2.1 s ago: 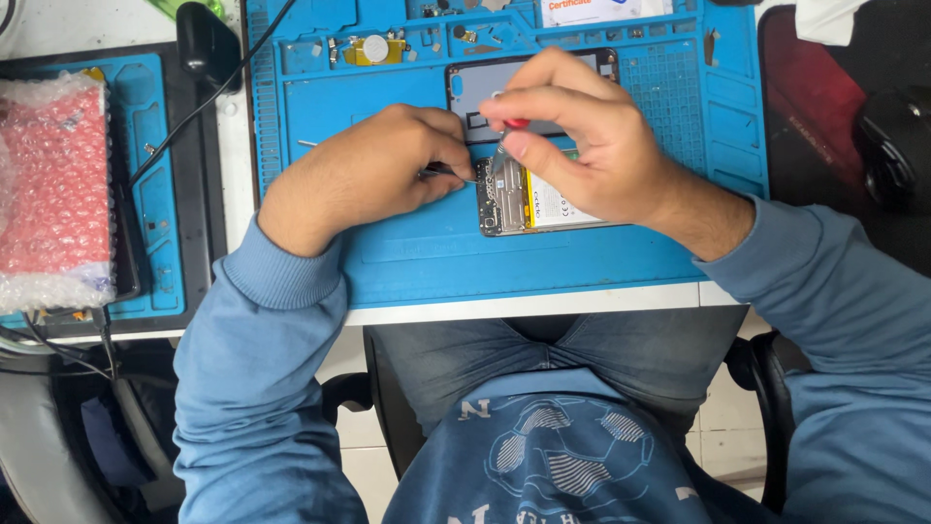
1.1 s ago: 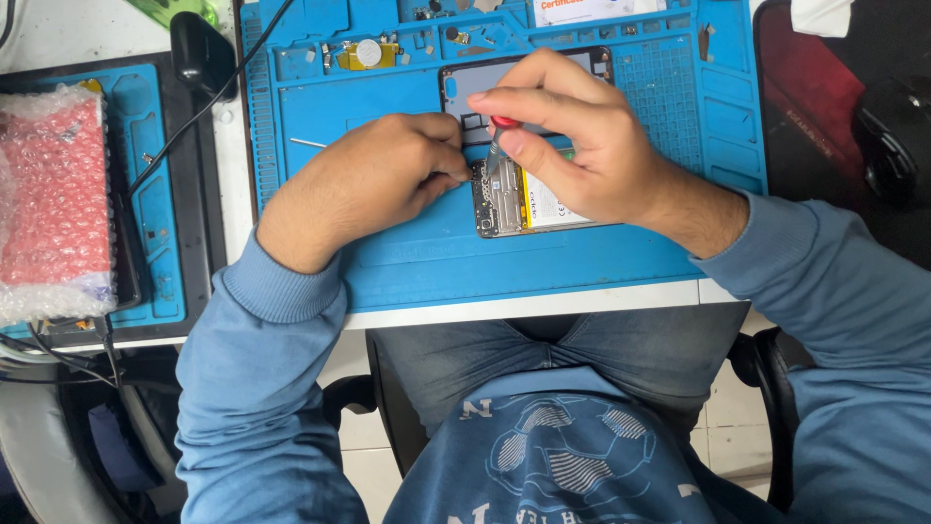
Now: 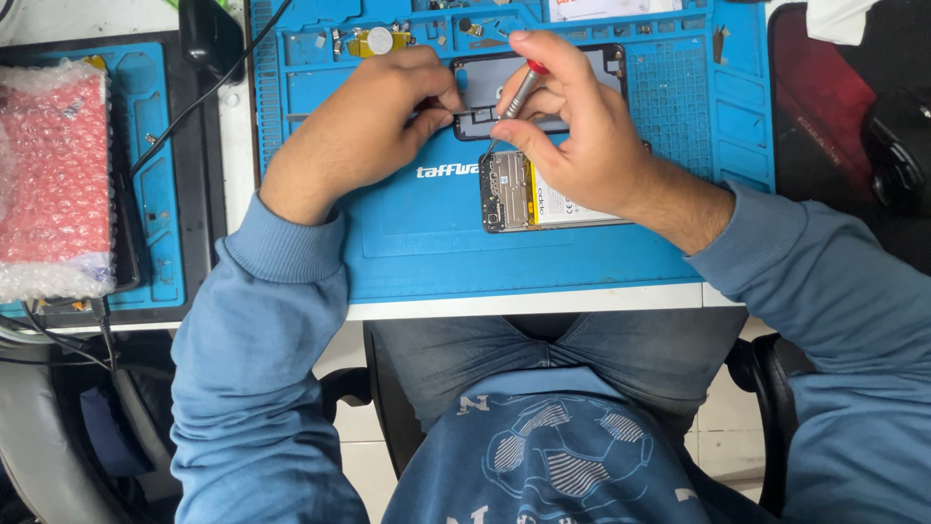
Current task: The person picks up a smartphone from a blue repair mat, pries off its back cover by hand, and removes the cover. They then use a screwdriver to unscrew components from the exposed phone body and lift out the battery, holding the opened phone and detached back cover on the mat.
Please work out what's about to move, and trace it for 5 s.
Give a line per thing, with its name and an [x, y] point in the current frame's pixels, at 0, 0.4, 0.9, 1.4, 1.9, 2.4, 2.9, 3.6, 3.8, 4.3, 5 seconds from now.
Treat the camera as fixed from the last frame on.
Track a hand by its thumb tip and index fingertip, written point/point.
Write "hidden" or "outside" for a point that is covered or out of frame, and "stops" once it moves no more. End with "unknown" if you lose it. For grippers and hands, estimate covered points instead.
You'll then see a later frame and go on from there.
silver screwdriver with red cap: [514, 109] [490, 126] [490, 123] [501, 125] [503, 127] [501, 139] [501, 120] [515, 119] [512, 130] [515, 141] [502, 160]
metal tweezers: [381, 115] [394, 111] [383, 119] [382, 146] [383, 139] [381, 139] [390, 161] [395, 149] [397, 141] [406, 122] [416, 111]
left hand: [447, 119]/[448, 107] [462, 119]/[472, 103] [451, 135]/[461, 108] [440, 172]/[458, 150] [444, 168]/[461, 153] [447, 171]/[462, 158] [450, 171]/[462, 156] [452, 146]/[457, 134] [454, 141]/[458, 129] [466, 124]/[477, 102] [477, 126]/[508, 92]
right hand: [502, 135]/[522, 48] [482, 146]/[469, 94] [499, 140]/[470, 82] [507, 134]/[491, 77] [509, 114]/[493, 77] [491, 139]/[486, 106] [501, 128]/[495, 67] [505, 145]/[515, 59] [500, 151]/[510, 65] [497, 169]/[492, 86] [499, 198]/[481, 115]

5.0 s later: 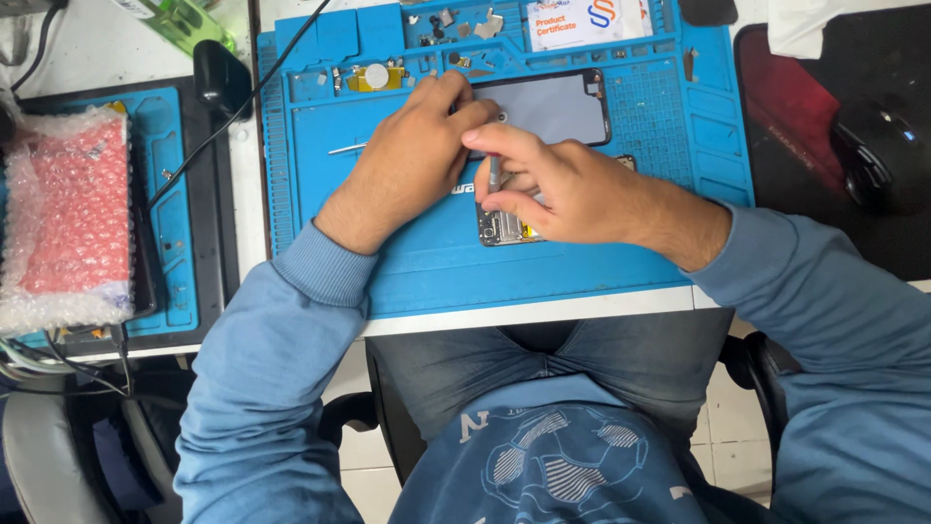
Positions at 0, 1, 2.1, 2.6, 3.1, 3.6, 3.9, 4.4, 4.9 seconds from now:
silver screwdriver with red cap: [495, 173] [503, 186] [498, 189] [504, 197] [523, 143] [495, 168] [487, 180] [477, 211] [482, 192]
metal tweezers: [415, 134] [395, 189] [399, 207] [407, 238] [408, 231] [370, 142] [388, 135] [397, 138] [385, 191]
left hand: [471, 144]/[497, 113] [463, 182]/[476, 160] [457, 232]/[474, 218] [453, 242]/[487, 224] [464, 230]/[480, 215] [423, 133]/[435, 122] [450, 130]/[472, 114] [459, 147]/[483, 116] [439, 213]/[453, 183]
right hand: [494, 208]/[473, 133] [502, 217]/[497, 168] [499, 190]/[476, 165] [502, 201]/[485, 170] [508, 174]/[537, 72] [491, 194]/[484, 104] [482, 200]/[466, 137] [479, 229]/[465, 199] [491, 204]/[470, 168]

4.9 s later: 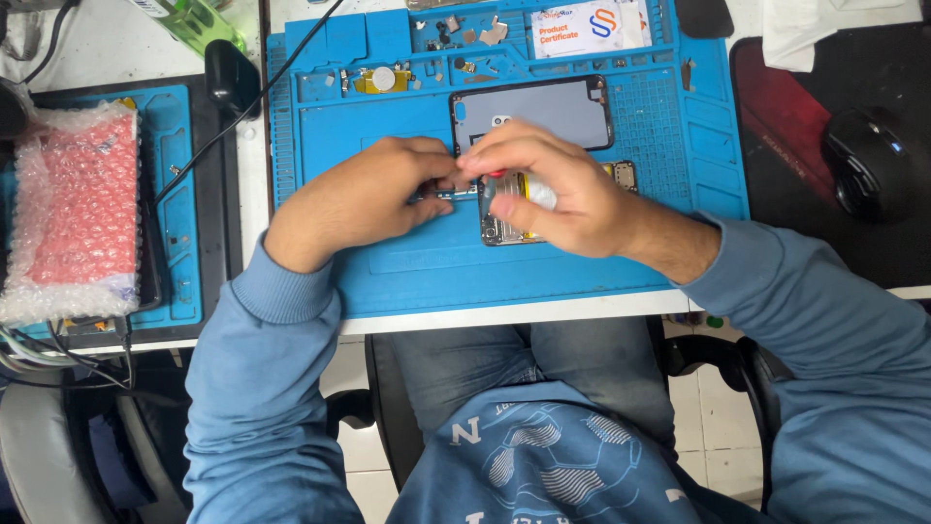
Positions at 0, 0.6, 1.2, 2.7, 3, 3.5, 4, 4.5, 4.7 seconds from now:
silver screwdriver with red cap: [492, 192] [492, 194] [493, 192] [493, 180] [483, 207] stops
metal tweezers: [396, 191] [398, 190] [399, 182] [393, 174] [405, 160] [410, 147] [387, 217] stops
left hand: [447, 212]/[462, 184] [441, 223]/[463, 207] [441, 221]/[466, 208] [443, 194]/[451, 182] [452, 171]/[460, 157] [459, 148]/[478, 125] [429, 235]/[453, 208] [432, 243]/[459, 227] [436, 242]/[459, 225]
right hand: [500, 204]/[481, 170] [500, 187]/[485, 165] [496, 193]/[480, 166] [493, 196]/[491, 116] [474, 231]/[467, 177] [471, 260]/[460, 237] [485, 224]/[472, 197] [494, 206]/[469, 180] [483, 211]/[467, 185]

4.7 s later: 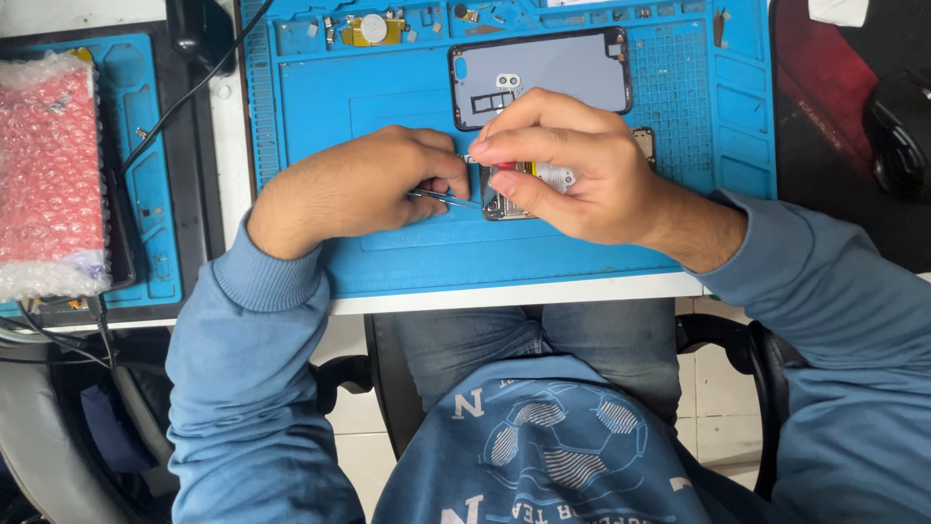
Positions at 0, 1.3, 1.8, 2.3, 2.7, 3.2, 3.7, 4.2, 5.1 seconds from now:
silver screwdriver with red cap: [496, 185] [495, 171] [503, 166] [498, 197] [502, 193] [507, 195] [509, 191] [503, 193] [506, 170]
metal tweezers: [393, 185] [400, 175] [395, 165] [399, 112] [407, 112] [395, 131] [386, 166] [397, 166] [403, 176]
left hand: [441, 215]/[467, 197] [437, 205]/[470, 193] [447, 197]/[464, 182] [460, 113]/[472, 100] [465, 122]/[489, 91] [452, 122]/[490, 81] [456, 195]/[477, 164] [452, 206]/[479, 184] [470, 224]/[498, 215]
right hand: [497, 182]/[480, 153] [488, 191]/[477, 135] [494, 190]/[476, 134] [492, 216]/[475, 177] [513, 194]/[486, 177] [521, 192]/[491, 184] [516, 194]/[483, 178] [524, 208]/[490, 169] [502, 192]/[489, 124]

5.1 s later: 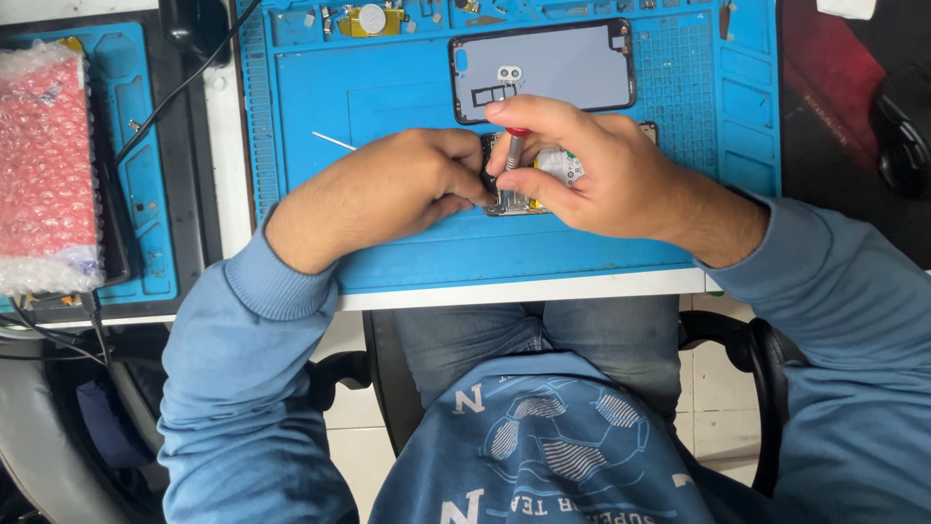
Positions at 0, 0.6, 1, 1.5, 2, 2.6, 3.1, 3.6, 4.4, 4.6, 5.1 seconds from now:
silver screwdriver with red cap: [511, 162] [501, 191] [505, 195] [516, 193] [532, 147] [546, 160] [554, 190] [549, 183] [536, 190] [536, 188] [545, 187]
metal tweezers: [403, 167] [393, 172] [392, 177] [399, 175] [419, 218] [394, 142] [424, 75] [419, 101] [419, 131] [419, 139] [419, 156]
left hand: [472, 217]/[501, 208] [477, 217]/[476, 190] [462, 219]/[471, 200] [462, 218]/[468, 205] [483, 229]/[497, 211] [467, 141]/[479, 122] [488, 85]/[521, 65] [471, 114]/[530, 68] [504, 233]/[533, 139] [509, 217]/[539, 137] [476, 172]/[508, 141]
right hand: [506, 184]/[493, 113] [511, 191]/[487, 179] [515, 207]/[497, 186] [519, 202]/[499, 180] [524, 171]/[515, 86] [540, 170]/[533, 94] [550, 205]/[528, 185] [548, 203]/[531, 172] [534, 210]/[524, 180] [548, 186]/[515, 173] [542, 182]/[510, 170]

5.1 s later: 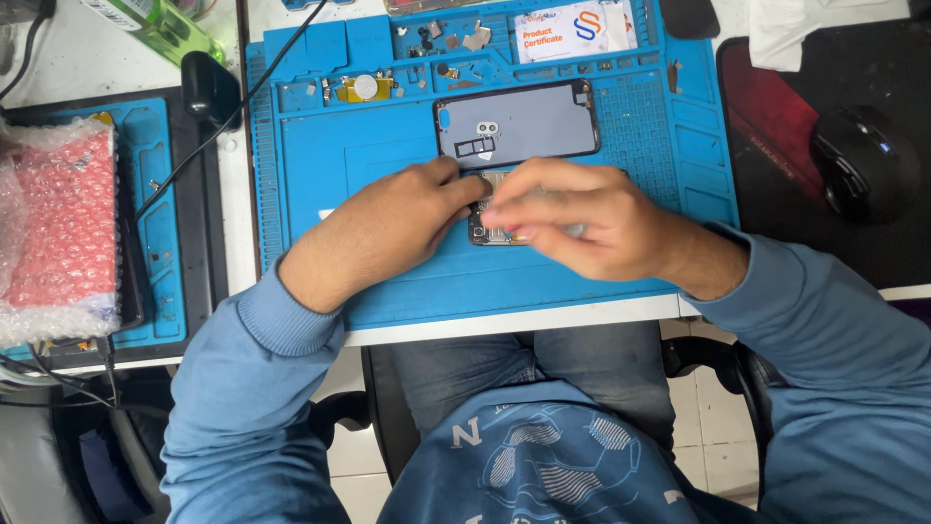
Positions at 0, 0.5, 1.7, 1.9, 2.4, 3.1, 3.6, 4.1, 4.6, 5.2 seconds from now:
silver screwdriver with red cap: [514, 233] [515, 196] [510, 202] [509, 202] [525, 181] [674, 117] stops
metal tweezers: [407, 208] [414, 227] [419, 208] [419, 206] [426, 207] [406, 153] [527, 119] [633, 90] [725, 64] [722, 79]
left hand: [459, 220]/[486, 192] [472, 254]/[502, 227] [468, 242]/[489, 233] [473, 240]/[487, 231] [483, 245]/[495, 231] [452, 154]/[496, 127] [430, 99]/[453, 57] [548, 51]/outside [481, 258]/[521, 173] [506, 206]/[524, 156]
right hand: [513, 228]/[483, 219] [513, 223]/[503, 148] [504, 224]/[494, 160] [505, 225]/[492, 162] [529, 197]/[534, 123] [660, 109]/[655, 42] [634, 87]/[647, 3] [551, 156]/[540, 70] [743, 70]/[737, 45] [574, 250]/[571, 164]

